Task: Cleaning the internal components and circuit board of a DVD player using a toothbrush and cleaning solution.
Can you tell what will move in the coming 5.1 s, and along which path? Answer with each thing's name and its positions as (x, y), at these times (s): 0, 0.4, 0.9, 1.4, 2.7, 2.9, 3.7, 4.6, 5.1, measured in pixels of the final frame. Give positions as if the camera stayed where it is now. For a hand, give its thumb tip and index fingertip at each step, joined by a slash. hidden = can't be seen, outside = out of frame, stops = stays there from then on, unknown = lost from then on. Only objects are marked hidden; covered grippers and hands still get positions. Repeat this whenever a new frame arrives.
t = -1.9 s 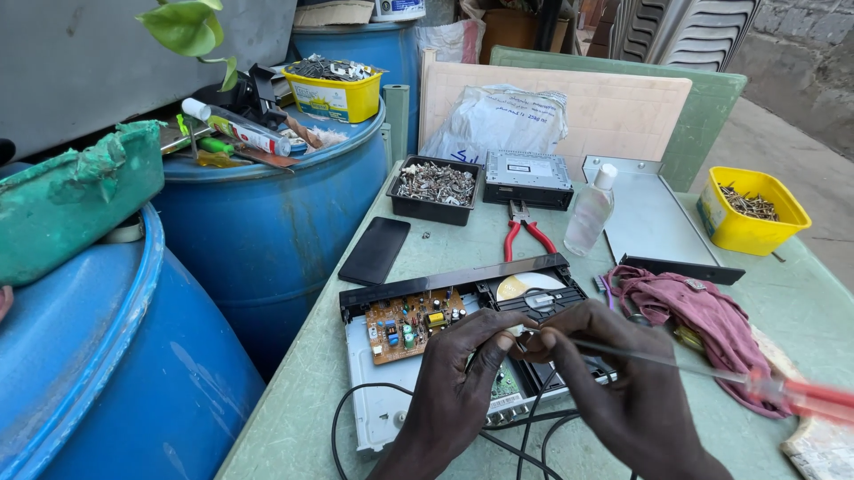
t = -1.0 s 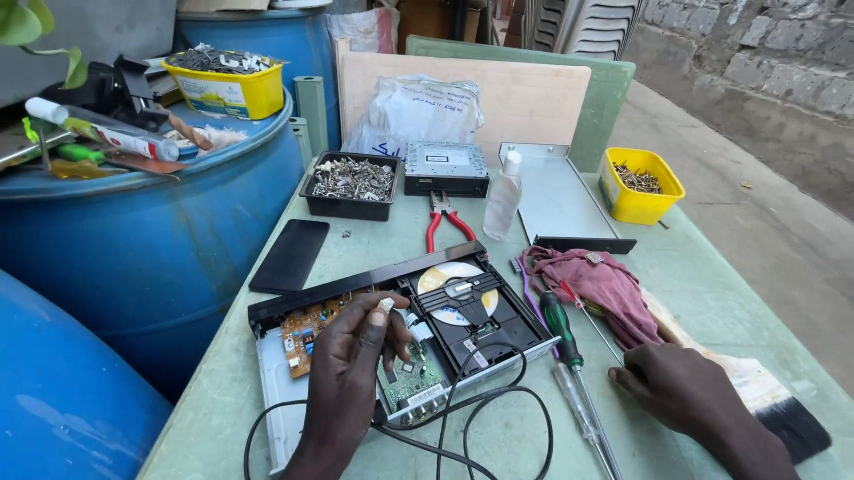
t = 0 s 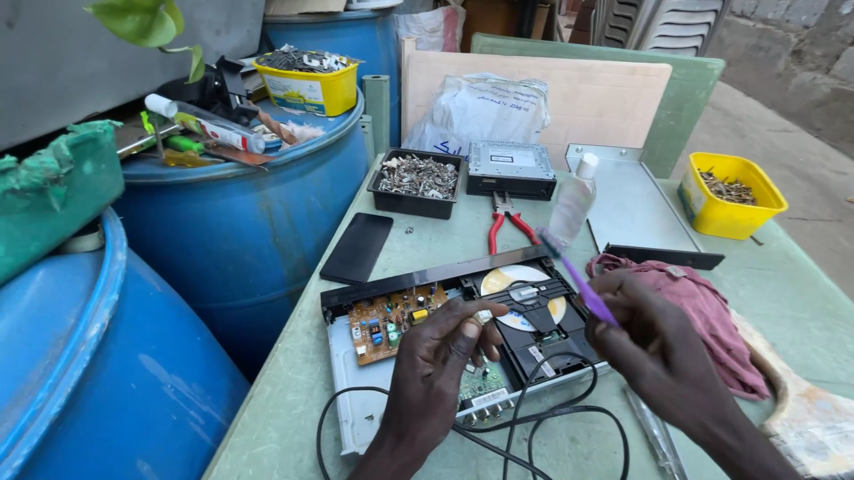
purple toothbrush: (587, 289) (539, 326) (523, 336) (506, 342) (522, 324) (529, 319) (502, 353) (505, 359) (520, 351)
black power cord with white connector: (470, 435) (452, 439) (450, 448) (444, 455) (446, 461) (444, 461) (445, 456) (449, 464) (443, 464)
left hand: (479, 320)/(509, 309) (479, 323)/(505, 310) (486, 332)/(516, 320) (482, 331)/(503, 334) (482, 334)/(509, 332) (479, 333)/(506, 333) (481, 335)/(505, 324) (490, 357)/(508, 334) (488, 356)/(511, 338)
right hand: (590, 332)/(582, 322) (559, 333)/(548, 348) (560, 342)/(539, 343) (555, 348)/(530, 359) (578, 329)/(564, 311) (586, 322)/(576, 301) (571, 342)/(566, 327) (575, 334)/(571, 321) (592, 323)/(580, 312)

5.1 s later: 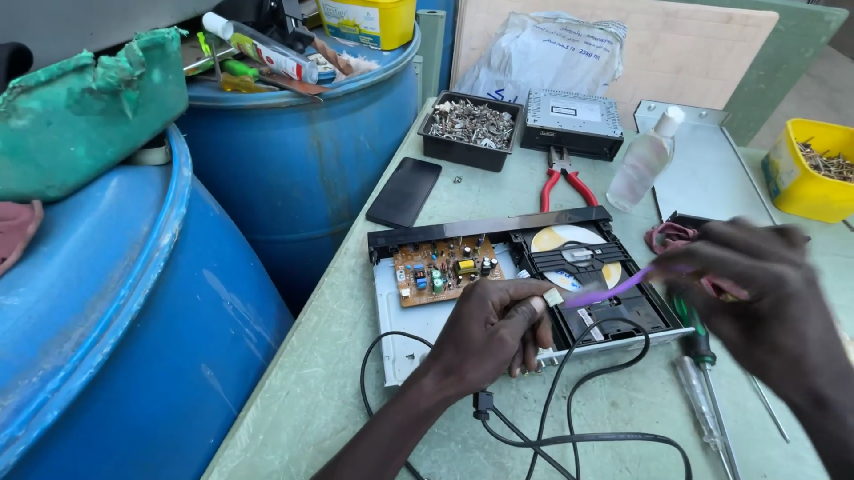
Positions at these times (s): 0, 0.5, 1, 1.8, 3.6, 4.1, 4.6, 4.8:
purple toothbrush: (624, 285) (624, 295) (611, 291) (640, 249) (606, 293) (686, 267) hidden hidden
black power cord with white connector: (483, 403) (482, 401) (476, 388) (470, 387) (478, 389) (483, 350) (435, 380) (430, 388)
left hand: (541, 306)/(566, 291) (537, 306)/(562, 292) (540, 289)/(566, 291) (513, 277)/(548, 297) (535, 307)/(549, 293) (480, 243)/(497, 227) (390, 284)/(395, 260) (387, 290)/(396, 266)
right hand: (660, 285)/(649, 271) (653, 292)/(650, 280) (624, 301)/(615, 288) (665, 262)/(654, 272) (633, 293)/(630, 278) unknown

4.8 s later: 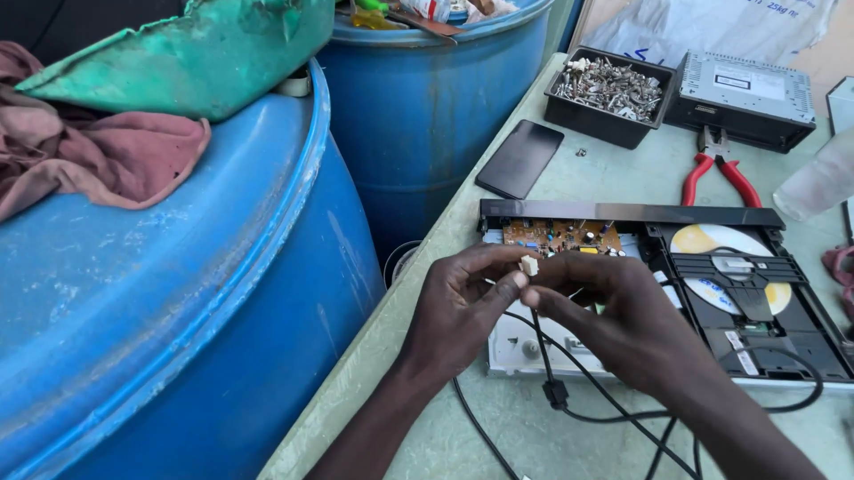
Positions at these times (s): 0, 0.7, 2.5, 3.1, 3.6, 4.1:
purple toothbrush: hidden hidden (764, 351) (679, 327) (689, 307) (772, 259)
black power cord with white connector: (555, 393) (577, 358) (583, 339) (580, 341) (582, 343) (651, 276)
left hand: (522, 276)/(532, 250) (515, 384)/(526, 372) (586, 360)/(599, 321) (577, 359)/(596, 320) (580, 360)/(599, 324) (647, 283)/(659, 269)
right hand: (529, 299)/(523, 299) (573, 257)/(586, 281) (815, 363)/(770, 333) (721, 323)/(699, 305) (731, 289)/(699, 288) (787, 274)/(757, 279)

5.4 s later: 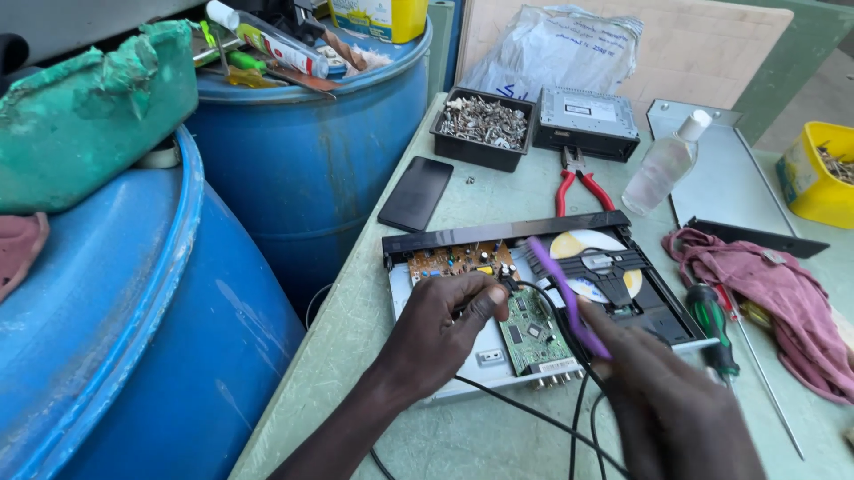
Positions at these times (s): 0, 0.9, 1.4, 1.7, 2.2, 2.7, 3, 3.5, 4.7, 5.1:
purple toothbrush: (570, 304) (559, 318) (522, 316) (533, 312) (531, 319) (572, 291) (561, 283) (566, 282) (635, 262) (562, 275)
black power cord with white connector: (508, 283) (480, 265) (503, 275) (490, 280) (475, 275) (483, 290) (486, 298) (485, 298) (496, 300) (505, 299)
left hand: (505, 289)/(503, 323) (466, 265)/(472, 307) (479, 277)/(483, 307) (496, 293)/(508, 273) (477, 290)/(482, 264) (493, 303)/(498, 283) (499, 312)/(500, 293) (493, 312)/(496, 293) (501, 315)/(503, 292) (508, 313)/(516, 286)
right hand: (595, 375)/(582, 299) (595, 393)/(576, 338) (555, 386)/(532, 327) (567, 382)/(545, 320) (552, 391)/(543, 326) (604, 304)/(586, 283) (579, 293)/(577, 277) (595, 283)/(577, 274) (648, 264)/(646, 270) (544, 320)/(521, 311)

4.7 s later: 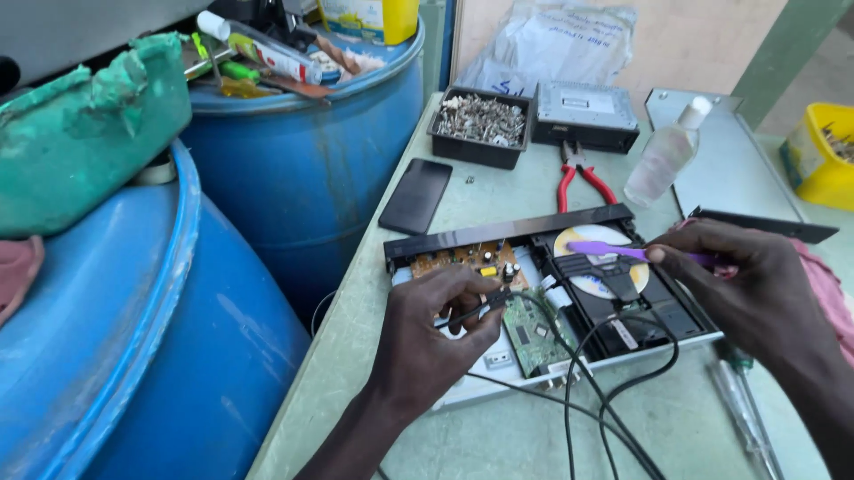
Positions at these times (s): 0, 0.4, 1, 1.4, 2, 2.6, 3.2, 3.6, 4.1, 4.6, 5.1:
purple toothbrush: (636, 253) (562, 270) (581, 250) (572, 256) (582, 255) (570, 262) (589, 257) (564, 268) (590, 273) (572, 283) (622, 258)
black power cord with white connector: (496, 299) (506, 297) (523, 290) (520, 296) (534, 298) (532, 304) (538, 278) (520, 290) (487, 272) (508, 294) (504, 290)
left hand: (502, 313)/(503, 290) (509, 311)/(516, 283) (515, 310)/(518, 290) (515, 312)/(510, 316) (527, 328)/(522, 311) (524, 312)/(521, 298) (484, 265)/(441, 188) (532, 302)/(541, 270) (497, 281)/(512, 245) (520, 301)/(530, 275) (513, 301)/(527, 267)
right hand: (650, 255)/(648, 261) (546, 316)/(522, 308) (553, 288)/(554, 317) (546, 299)/(591, 337) (560, 292)/(566, 330) (554, 310)/(538, 312) (562, 293)/(540, 309) (537, 302)/(533, 319) (613, 272)/(594, 280) (592, 279)/(572, 274) (643, 258)/(624, 255)

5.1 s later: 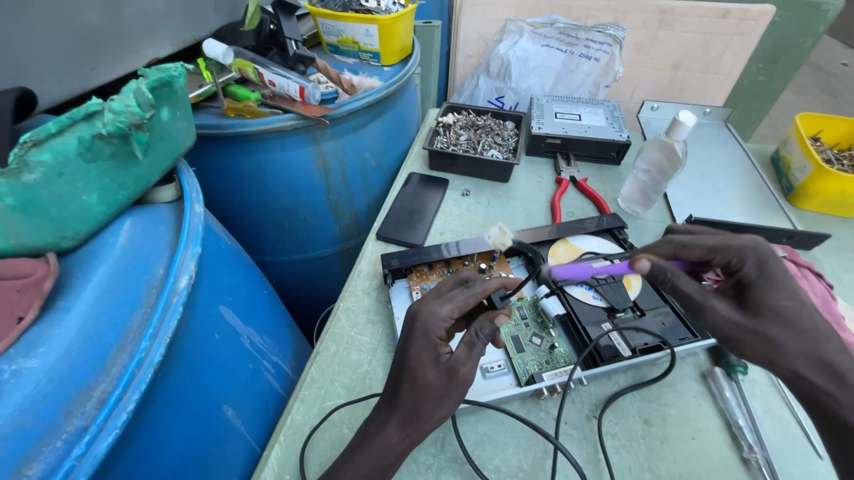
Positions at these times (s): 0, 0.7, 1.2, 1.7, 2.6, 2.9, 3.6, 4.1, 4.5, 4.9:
purple toothbrush: (614, 269) (546, 300) (596, 276) (551, 286) (500, 307) (498, 312) (553, 318) (565, 303) (575, 283) (588, 273)
black power cord with white connector: (498, 301) (486, 305) (484, 296) (468, 276) (466, 282) (465, 283) (450, 267) (472, 282) (480, 285) (460, 285)
left hand: (507, 312)/(520, 279) (516, 318)/(516, 283) (507, 311)/(502, 277) (474, 287)/(488, 255) (474, 291)/(495, 281) (471, 290)/(491, 285) (442, 271)/(473, 246) (459, 278)/(496, 268) (471, 281)/(508, 267) (442, 272)/(492, 255)
right hand: (634, 268)/(616, 266) (568, 296)/(555, 305) (612, 277)/(592, 282) (582, 316)/(554, 316) (513, 359)/(501, 327) (508, 367)/(501, 333) (580, 374)/(563, 349) (585, 310)/(569, 289) (587, 287)/(581, 278) (603, 280)/(599, 269)

